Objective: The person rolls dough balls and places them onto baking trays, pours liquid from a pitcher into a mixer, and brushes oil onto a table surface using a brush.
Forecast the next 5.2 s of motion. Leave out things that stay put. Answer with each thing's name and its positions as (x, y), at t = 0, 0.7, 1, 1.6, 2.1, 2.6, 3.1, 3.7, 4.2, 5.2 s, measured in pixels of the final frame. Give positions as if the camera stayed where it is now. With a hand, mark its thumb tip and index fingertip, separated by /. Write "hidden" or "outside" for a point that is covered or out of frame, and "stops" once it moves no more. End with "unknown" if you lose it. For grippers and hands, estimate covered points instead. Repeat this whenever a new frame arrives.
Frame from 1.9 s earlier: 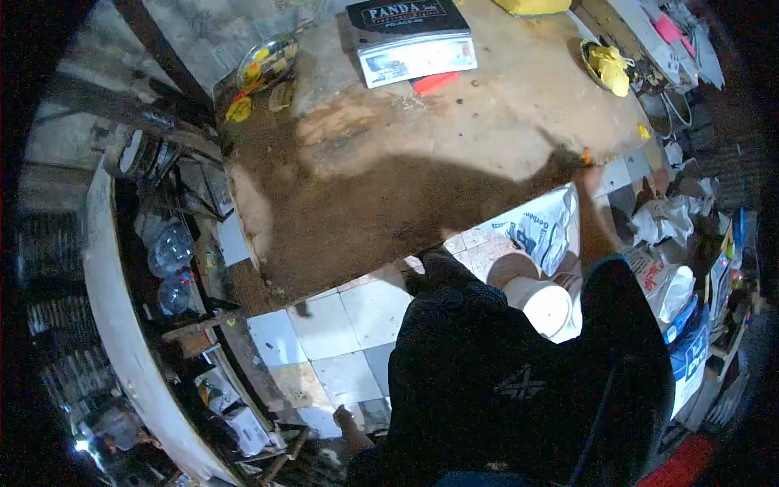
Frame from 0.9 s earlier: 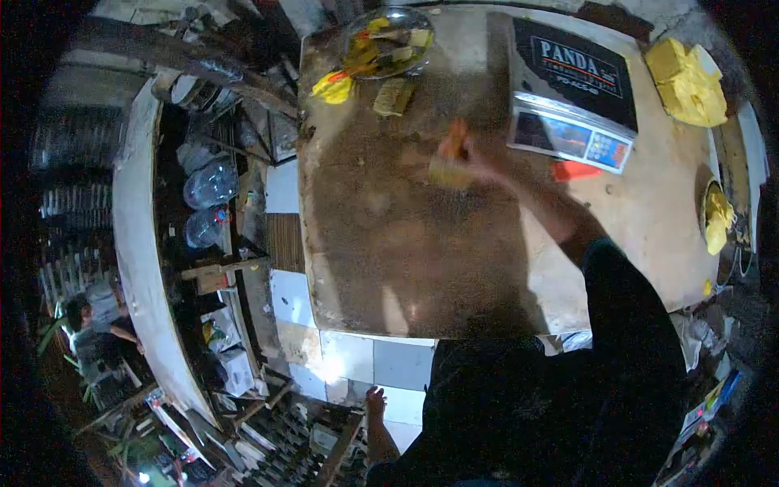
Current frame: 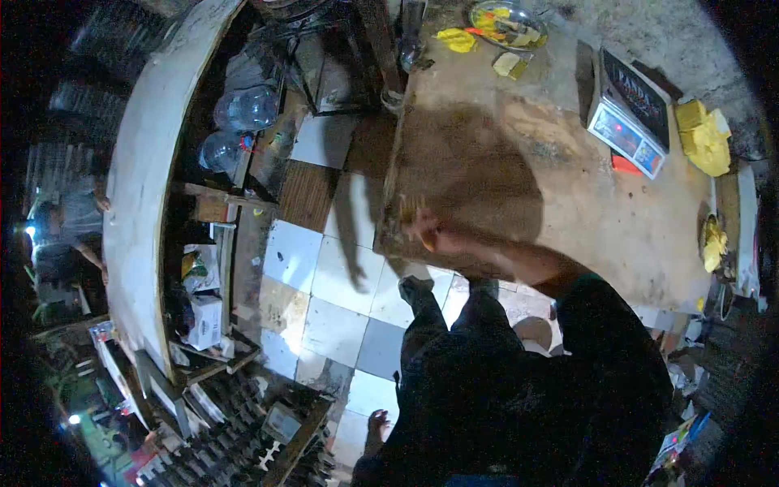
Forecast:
orange-handled brush: (416, 215) (450, 244) (610, 252) (585, 125) (677, 248) (523, 138) (486, 199) (493, 70) (483, 53) (294, 57)
left hand: (382, 403)/(384, 399) (333, 362)/(338, 360) (318, 350)/(317, 347) (382, 325)/(379, 322) (391, 325)/(388, 318) (394, 377)/(385, 377) (367, 350)/(365, 349) (345, 321)/(342, 317) (325, 341)/(332, 338) (255, 326)/(251, 327)
right hand: (430, 204)/(425, 209) (453, 249)/(449, 238) (604, 247)/(603, 255) (587, 123)/(590, 117) (669, 229)/(678, 228) (516, 118)/(518, 110) (492, 188)/(495, 192) (501, 64)/(497, 62) (493, 45)/(486, 43) (292, 51)/(295, 51)

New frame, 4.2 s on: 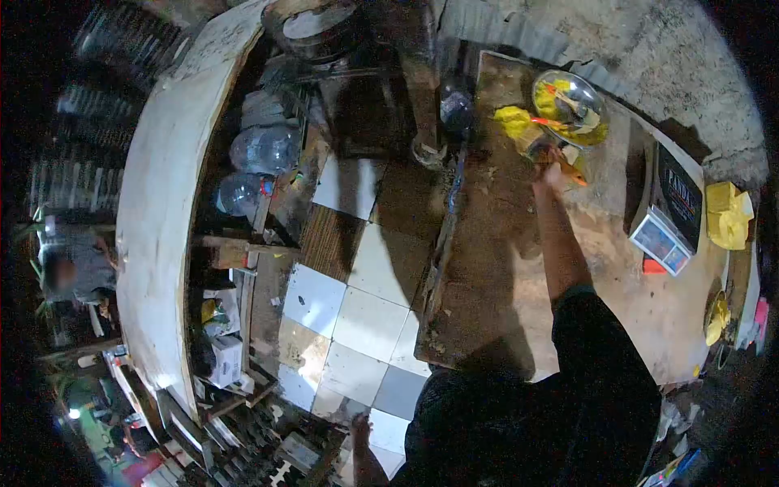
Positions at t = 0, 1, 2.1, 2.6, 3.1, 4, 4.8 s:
orange-handled brush: (550, 156) (333, 151) (140, 139) (145, 141) (137, 225) (141, 331) (129, 274)
left hand: (357, 411)/(363, 407) (285, 387)/(281, 387) (158, 341)/(155, 344) (149, 335)/(149, 341) (149, 340)/(153, 341) (166, 383)/(164, 386) (168, 381)/(165, 381)
right hand: (562, 148)/(555, 143) (331, 147)/(333, 140) (142, 151)/(141, 148) (148, 152)/(150, 148) (138, 217)/(137, 218) (143, 329)/(143, 331) (132, 279)/(133, 277)

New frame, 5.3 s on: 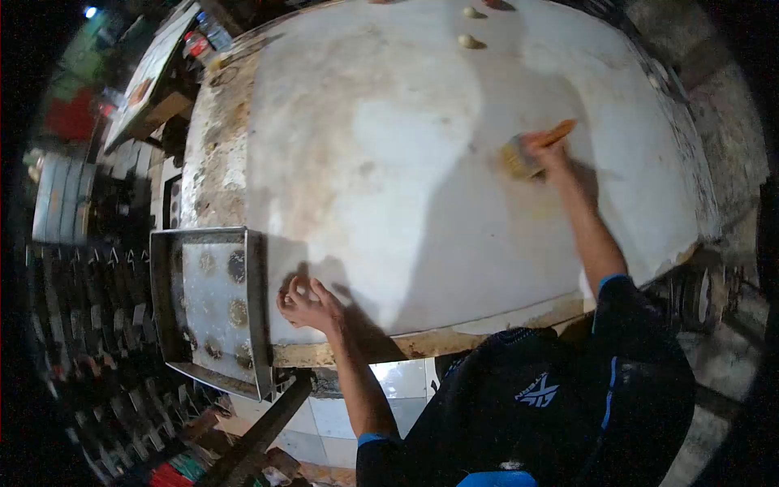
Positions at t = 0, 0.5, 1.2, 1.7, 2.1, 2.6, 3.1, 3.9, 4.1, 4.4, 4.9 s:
orange-handled brush: (533, 149) (487, 211) (661, 101) (596, 172) (666, 171) (487, 162) (286, 129) (543, 225) (589, 190) (597, 322) outside
left hand: (312, 277)/(294, 281) (359, 317)/(342, 331) (406, 330)/(396, 337) (395, 339)/(386, 344) (354, 341)/(351, 339) (331, 353)/(334, 348) (327, 356)/(323, 355) (385, 348)/(375, 353) (464, 375)/(465, 378) (516, 414)/(516, 412) (577, 473)/(573, 466)
right hand: (526, 147)/(524, 142) (485, 210)/(481, 209) (649, 102)/(653, 96) (608, 166)/(602, 159) (655, 166)/(653, 156) (484, 159)/(484, 155) (287, 138)/(286, 137) (547, 225)/(542, 215) (582, 191)/(577, 182) (591, 136)/(587, 128) (550, 486)/outside

